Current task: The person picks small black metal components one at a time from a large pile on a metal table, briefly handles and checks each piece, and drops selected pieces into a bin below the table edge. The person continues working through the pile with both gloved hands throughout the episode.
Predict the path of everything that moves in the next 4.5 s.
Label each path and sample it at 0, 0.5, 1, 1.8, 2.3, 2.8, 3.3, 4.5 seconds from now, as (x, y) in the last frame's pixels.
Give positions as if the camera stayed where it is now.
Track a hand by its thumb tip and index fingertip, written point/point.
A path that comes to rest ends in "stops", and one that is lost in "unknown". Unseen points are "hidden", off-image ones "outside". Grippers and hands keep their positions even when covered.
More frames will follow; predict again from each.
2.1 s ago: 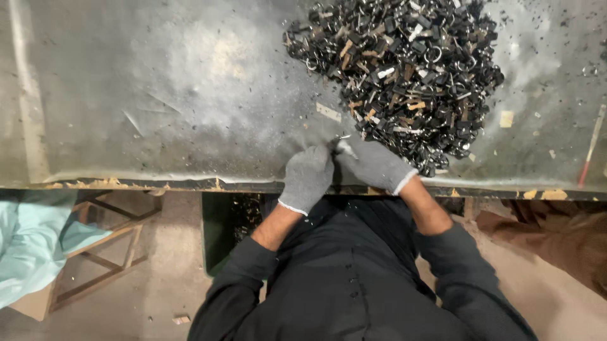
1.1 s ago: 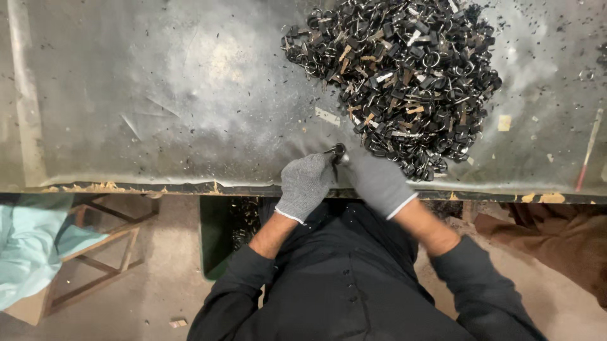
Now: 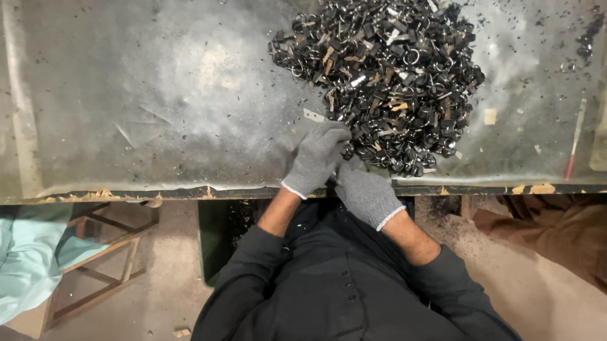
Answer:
small metal trimming blade: (335, 177) (335, 179) (336, 181) (340, 162) (335, 154) (333, 159) (333, 173) (332, 158)
black-headed keys on ring: (347, 150) (350, 152) (349, 158) (332, 149) (329, 146) (331, 146) (334, 156) hidden
left hand: (343, 145)/(347, 136) (337, 158)/(353, 136) (338, 165)/(339, 149) (316, 165)/(320, 156) (316, 161)/(320, 146) (316, 164)/(315, 155) (322, 178)/(315, 177) (318, 163)/(320, 152)
right hand: (338, 189)/(344, 171) (337, 189)/(343, 174) (341, 191)/(349, 179) (337, 169)/(342, 158) (338, 165)/(348, 144) (334, 167)/(337, 151) (331, 180)/(338, 170) (335, 164)/(340, 147)

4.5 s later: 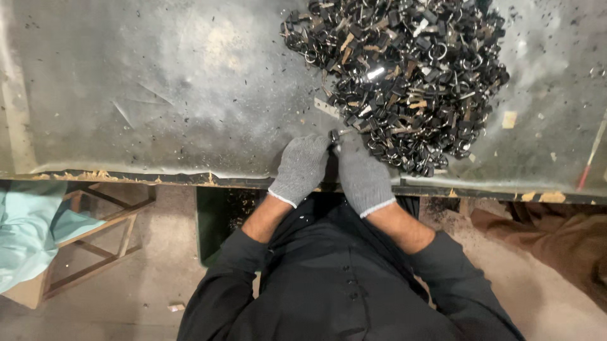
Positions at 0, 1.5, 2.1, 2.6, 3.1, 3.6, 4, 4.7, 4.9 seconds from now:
black-headed keys on ring: (335, 137) (331, 135) (330, 141) (332, 150) (339, 146) hidden hidden hidden hidden
left hand: (324, 153)/(327, 142) (323, 151)/(328, 140) (321, 151)/(328, 135) (326, 161)/(324, 156) (332, 159)/(324, 159) (362, 115)/(343, 112) (329, 148)/(326, 134) (326, 149)/(328, 142) (326, 150)/(328, 140)
right hand: (342, 156)/(348, 138) (342, 156)/(344, 124) (338, 153)/(347, 139) (349, 164)/(348, 154) (347, 160)/(353, 141) (345, 169)/(351, 148) (341, 165)/(351, 150) (352, 153)/(351, 135) (350, 151)/(349, 131)

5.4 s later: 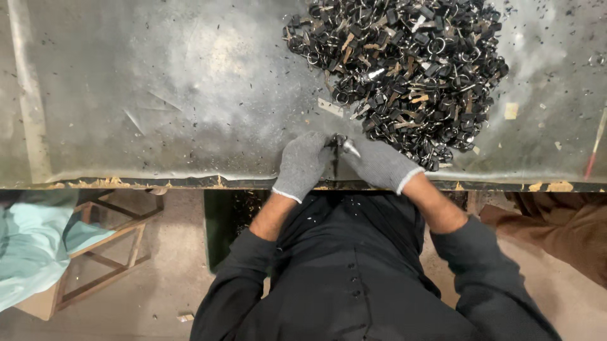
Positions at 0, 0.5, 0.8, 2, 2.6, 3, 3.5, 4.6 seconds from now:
small metal trimming blade: (350, 148) (347, 146) (341, 144) (338, 154) (344, 153) (345, 153) (331, 173) (342, 147)
left hand: (326, 149)/(326, 143) (327, 154)/(329, 145) (328, 151)/(330, 145) (325, 155)/(326, 146) (329, 160)/(327, 160) (331, 160)/(326, 160) (333, 145)/(335, 137) (329, 155)/(331, 147)
right hand: (348, 154)/(357, 132) (349, 149)/(357, 134) (346, 155)/(353, 147) (342, 158)/(348, 146) (345, 162)/(351, 138) (348, 159)/(358, 145) (336, 178)/(340, 171) (349, 151)/(354, 144)

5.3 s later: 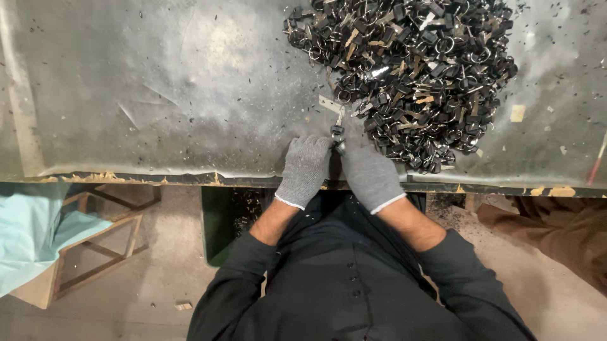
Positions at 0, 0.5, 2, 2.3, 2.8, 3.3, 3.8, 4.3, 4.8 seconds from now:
small metal trimming blade: (341, 148) (337, 149) (342, 150) (347, 154) (341, 165) (343, 148) (340, 148) (341, 144) (340, 143)
black-headed keys on ring: hidden hidden hidden (350, 132) (356, 133) (336, 131) stops
left hand: (327, 152)/(330, 142) (325, 154)/(333, 136) (340, 90)/(347, 69) (336, 135)/(334, 127) (344, 143)/(350, 122) (325, 150)/(329, 141) (327, 153)/(329, 145) (326, 151)/(325, 141) (325, 154)/(325, 147)
right hand: (345, 152)/(353, 118) (346, 160)/(349, 142) (341, 159)/(352, 120) (345, 164)/(358, 156) (349, 177)/(354, 161) (338, 161)/(346, 135) (345, 153)/(352, 148) (341, 153)/(350, 149) (340, 156)/(343, 130)

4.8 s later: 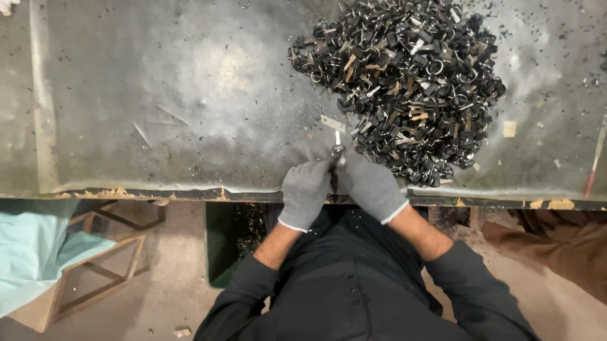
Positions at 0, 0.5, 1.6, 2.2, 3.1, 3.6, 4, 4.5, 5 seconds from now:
small metal trimming blade: (341, 161) (338, 173) (342, 160) (350, 169) (345, 165) (341, 167) (339, 171) (349, 166) (344, 172)
left hand: (327, 172)/(327, 165) (329, 178)/(324, 178) (331, 169)/(331, 162) (331, 171)/(331, 161) (332, 170)/(331, 162) (331, 170)/(330, 160) (327, 173)/(333, 159) (328, 174)/(330, 164) (335, 178)/(332, 178)
right hand: (342, 173)/(344, 149) (340, 181)/(347, 172) (352, 173)/(353, 166) (347, 177)/(353, 151) (347, 174)/(346, 142) (348, 172)/(351, 144) (345, 178)/(352, 171) (343, 178)/(347, 158) (350, 178)/(357, 171)

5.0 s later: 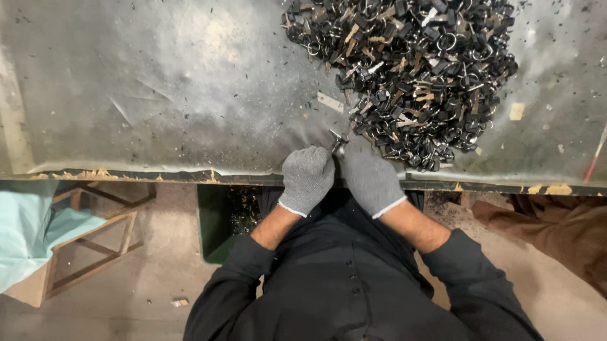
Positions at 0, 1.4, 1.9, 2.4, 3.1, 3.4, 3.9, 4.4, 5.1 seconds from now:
small metal trimming blade: (340, 152) (342, 144) (343, 141) (341, 142) (344, 151) (341, 153) (347, 149) (330, 171) (340, 147)
black-headed keys on ring: hidden hidden hidden hidden hidden hidden hidden (339, 148) (335, 122)
left hand: (330, 158)/(327, 158) (329, 147)/(332, 138) (331, 149)/(332, 141) (328, 149)/(333, 133) (324, 155)/(327, 145) (329, 158)/(327, 156) (330, 156)/(326, 157) (338, 141)/(351, 123) (326, 147)/(321, 129)
right hand: (346, 158)/(354, 151) (344, 151)/(357, 147) (350, 151)/(356, 145) (347, 150)/(358, 138) (351, 160)/(360, 133) (352, 157)/(357, 155) (346, 158)/(352, 130) (333, 181)/(341, 169) (339, 157)/(341, 124)

